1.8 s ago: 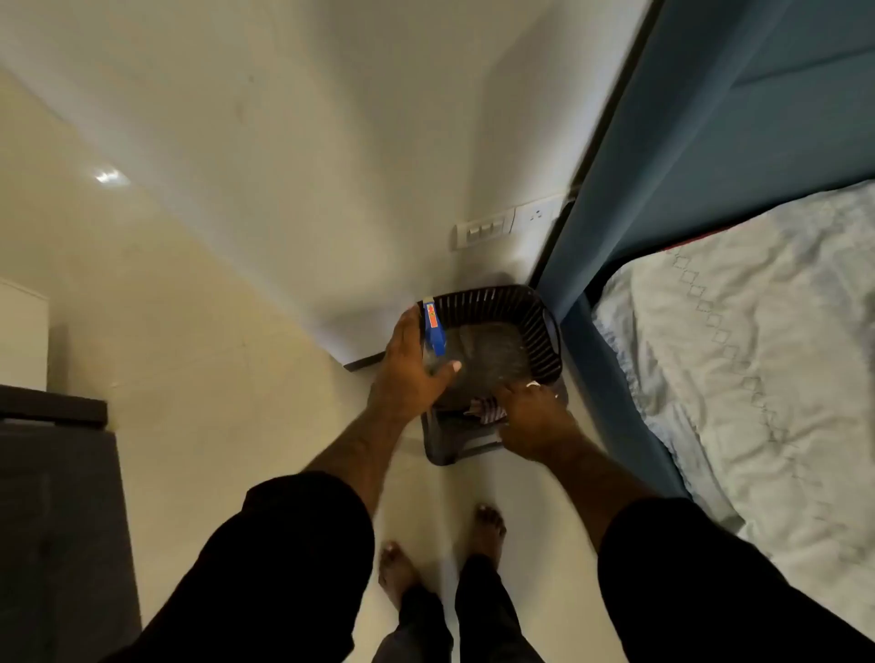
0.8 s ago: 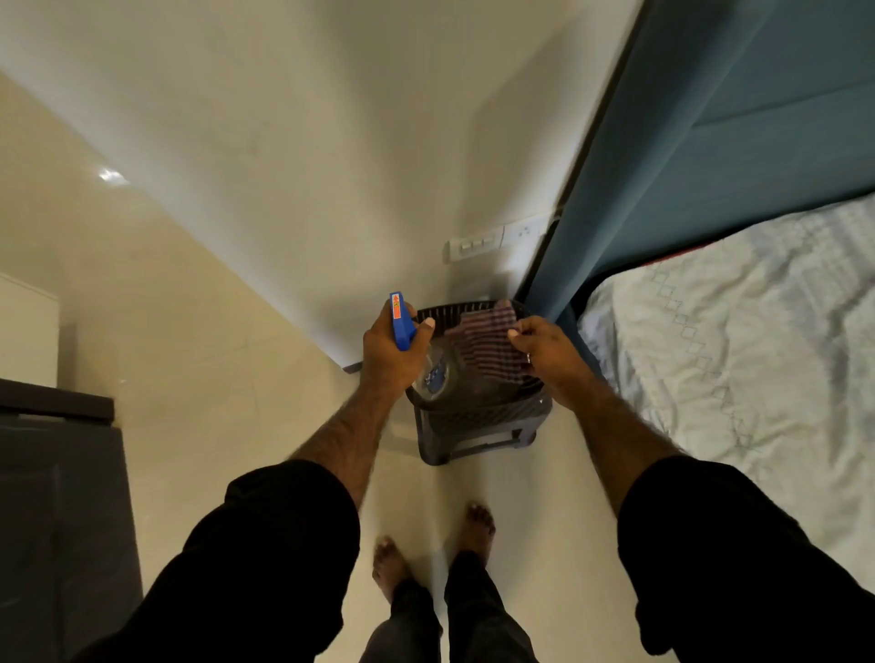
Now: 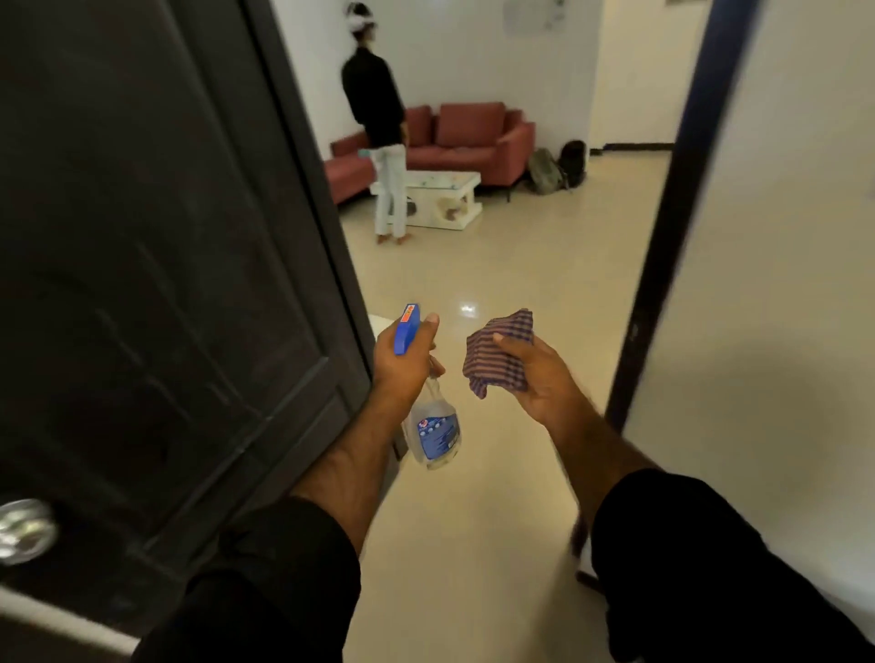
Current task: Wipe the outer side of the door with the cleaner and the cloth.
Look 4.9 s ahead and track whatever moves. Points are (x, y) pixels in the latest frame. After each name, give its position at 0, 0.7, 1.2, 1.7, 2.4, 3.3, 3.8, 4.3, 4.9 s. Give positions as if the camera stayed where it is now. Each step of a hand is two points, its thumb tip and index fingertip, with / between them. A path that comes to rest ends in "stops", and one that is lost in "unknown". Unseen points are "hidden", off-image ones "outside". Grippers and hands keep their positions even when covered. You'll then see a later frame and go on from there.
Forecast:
clear spray bottle with blue nozzle: (427, 403) (135, 148) outside outside outside outside outside outside outside
purple checked cloth: (498, 353) (195, 35) outside outside outside outside outside outside outside
left hand: (432, 318)/(429, 343) (102, 18)/(96, 28) outside outside outside outside unknown
right hand: (495, 345)/(489, 336) (188, 14)/(181, 5) outside outside outside outside outside outside outside

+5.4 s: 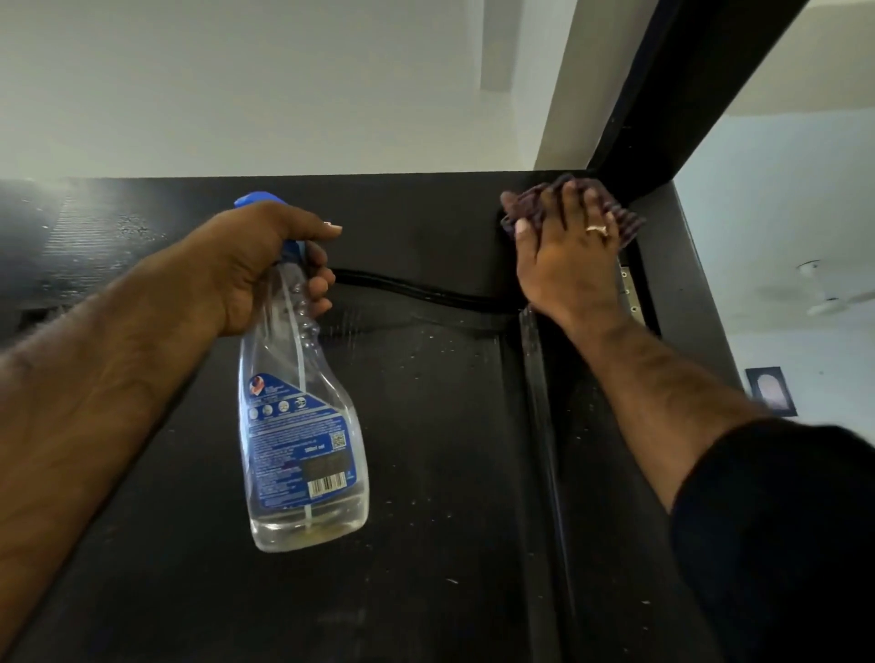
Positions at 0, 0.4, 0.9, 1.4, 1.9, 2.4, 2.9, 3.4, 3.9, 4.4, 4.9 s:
clear spray bottle with blue nozzle: (297, 390) (274, 373) (276, 364) (247, 372) (155, 385) (38, 392) outside outside outside outside outside
purple checked cloth: (570, 215) (471, 242) (515, 196) (531, 200) (430, 231) (215, 257) (143, 215) (214, 190) (61, 241) outside outside
left hand: (344, 239)/(328, 257) (331, 223)/(313, 242) (333, 219)/(317, 235) (301, 229)/(284, 243) (203, 248)/(187, 262) (84, 264)/(73, 270) outside outside outside outside outside
right hand: (522, 225)/(551, 192) (446, 286)/(445, 238) (469, 226)/(487, 184) (478, 211)/(512, 175) (400, 259)/(405, 214) (203, 301)/(184, 255) (100, 258)/(113, 206) (156, 210)/(200, 168) (29, 274)/(45, 226) outside outside

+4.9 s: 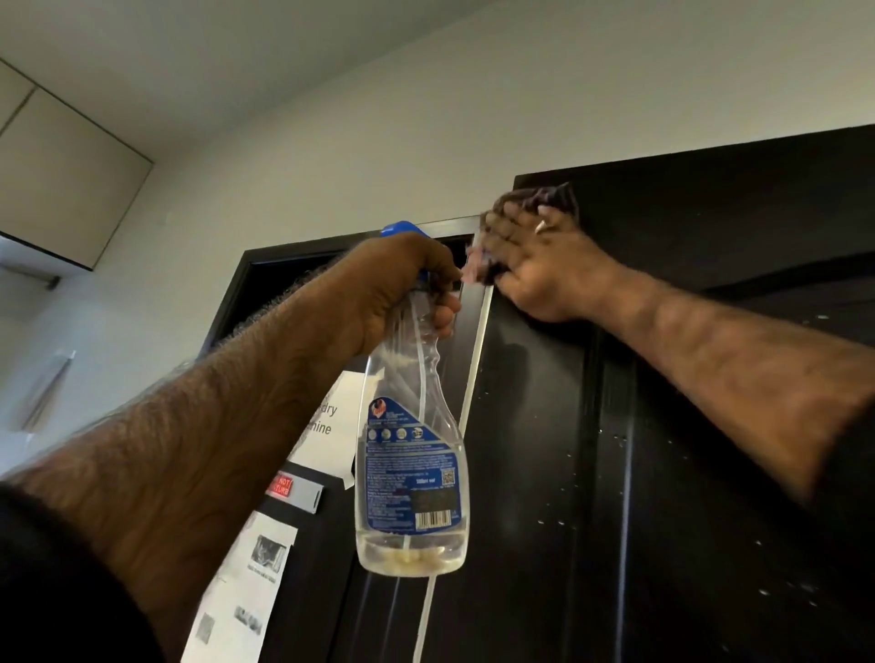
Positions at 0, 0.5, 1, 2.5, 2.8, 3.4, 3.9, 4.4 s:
clear spray bottle with blue nozzle: (409, 410) (437, 452) (420, 453) outside hidden hidden hidden hidden
purple checked cloth: (520, 230) (580, 212) (665, 182) outside outside outside outside outside
left hand: (451, 284)/(448, 286) (478, 316)/(474, 314) (468, 311)/(466, 309) outside unknown
right hand: (499, 281)/(483, 241) (533, 261)/(543, 203) (604, 239)/(615, 186) outside outside outside unknown

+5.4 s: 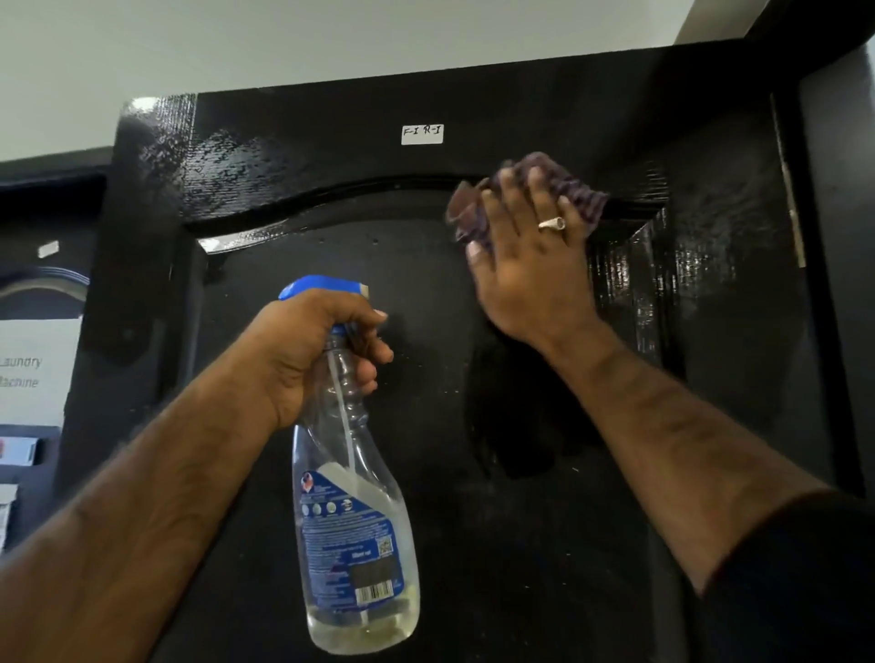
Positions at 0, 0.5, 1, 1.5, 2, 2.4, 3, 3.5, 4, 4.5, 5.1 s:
clear spray bottle with blue nozzle: (349, 477) (282, 465) (207, 497) (118, 497) (87, 491) (3, 522) outside outside outside outside outside
purple checked cloth: (526, 204) (526, 208) (436, 248) (315, 393) (229, 407) (291, 218) (192, 267) (193, 245) (152, 246) (183, 269) (265, 223)
left hand: (380, 324)/(374, 332) (317, 318)/(315, 322) (258, 353)/(254, 359) (170, 345)/(165, 349) (130, 346)/(132, 349) (78, 375)/(59, 379) outside outside outside outside outside
right hand: (465, 260)/(477, 204) (483, 246)/(494, 189) (416, 286)/(406, 232) (327, 433)/(283, 401) (243, 454)/(199, 416) (244, 278)/(244, 224) (169, 342)/(160, 287) (159, 292)/(172, 239) (118, 302)/(120, 248) (166, 311)/(160, 258) (230, 259)/(247, 209)

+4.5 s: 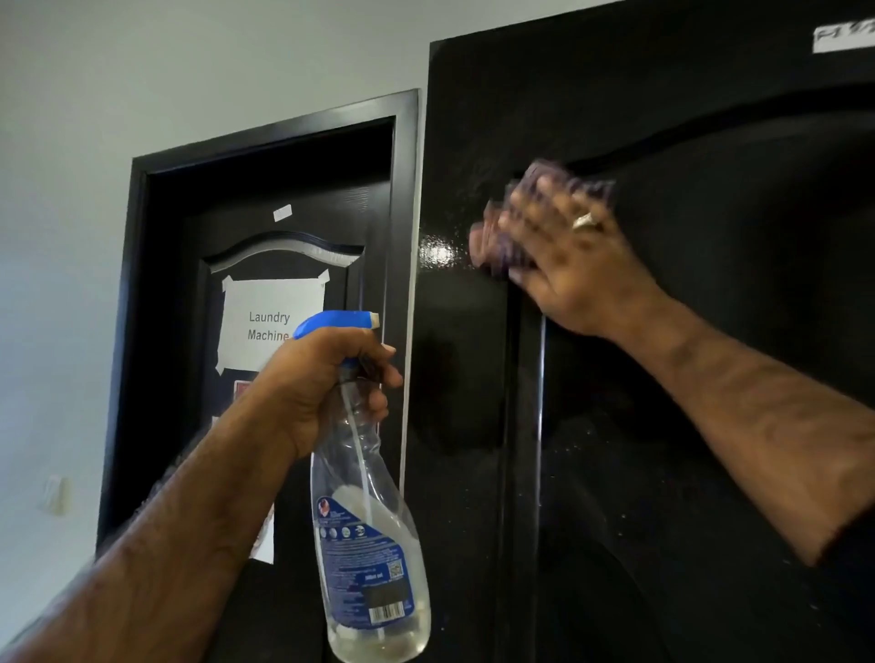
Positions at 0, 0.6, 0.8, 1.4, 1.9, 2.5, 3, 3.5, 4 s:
clear spray bottle with blue nozzle: (364, 500) (396, 487) (423, 493) (608, 514) (774, 537) outside outside outside outside
purple checked cloth: (539, 219) (648, 161) (552, 263) (674, 357) outside outside outside outside outside
left hand: (390, 356)/(384, 353) (420, 347)/(414, 345) (444, 352)/(435, 348) (635, 371)/(626, 370) (819, 382)/(802, 381) outside outside outside outside
right hand: (515, 264)/(511, 207) (595, 205)/(614, 147) (518, 318)/(523, 257) (652, 406)/(638, 354) outside outside outside outside outside

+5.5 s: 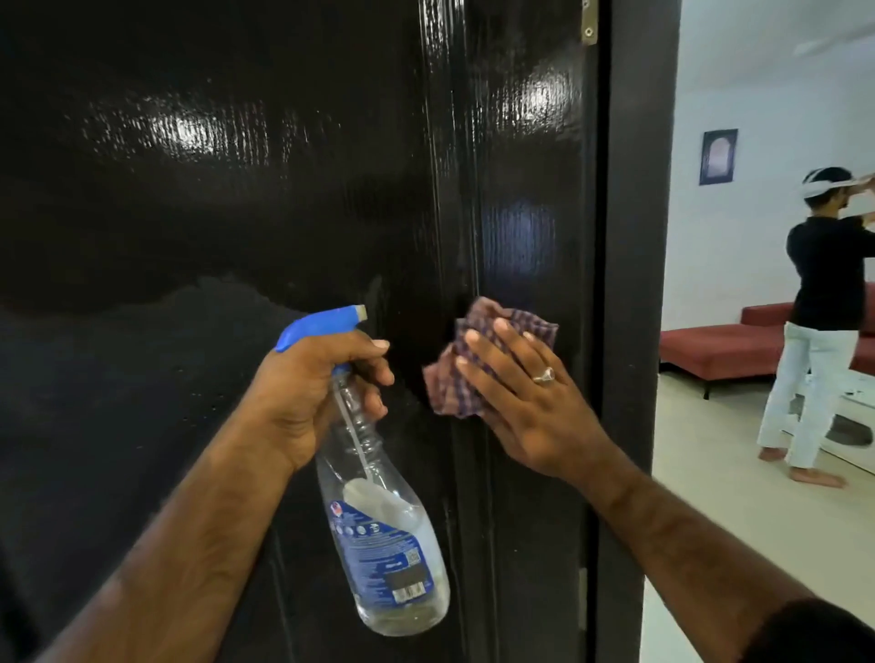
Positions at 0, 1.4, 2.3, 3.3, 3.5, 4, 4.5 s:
clear spray bottle with blue nozzle: (376, 492) (380, 500) (239, 566) (112, 621) (54, 646) outside outside
purple checked cloth: (488, 360) (459, 267) (356, 238) (230, 193) (201, 406) (125, 345) (31, 371)
left hand: (389, 349)/(379, 356) (392, 369)/(383, 374) (249, 414)/(243, 419) (130, 441)/(125, 447) (86, 464)/(78, 469) outside outside
right hand: (481, 389)/(471, 339) (429, 328)/(437, 267) (331, 296)/(324, 233) (215, 259)/(189, 185) (222, 451)/(156, 417) (142, 417)/(74, 379) (40, 425)/outside

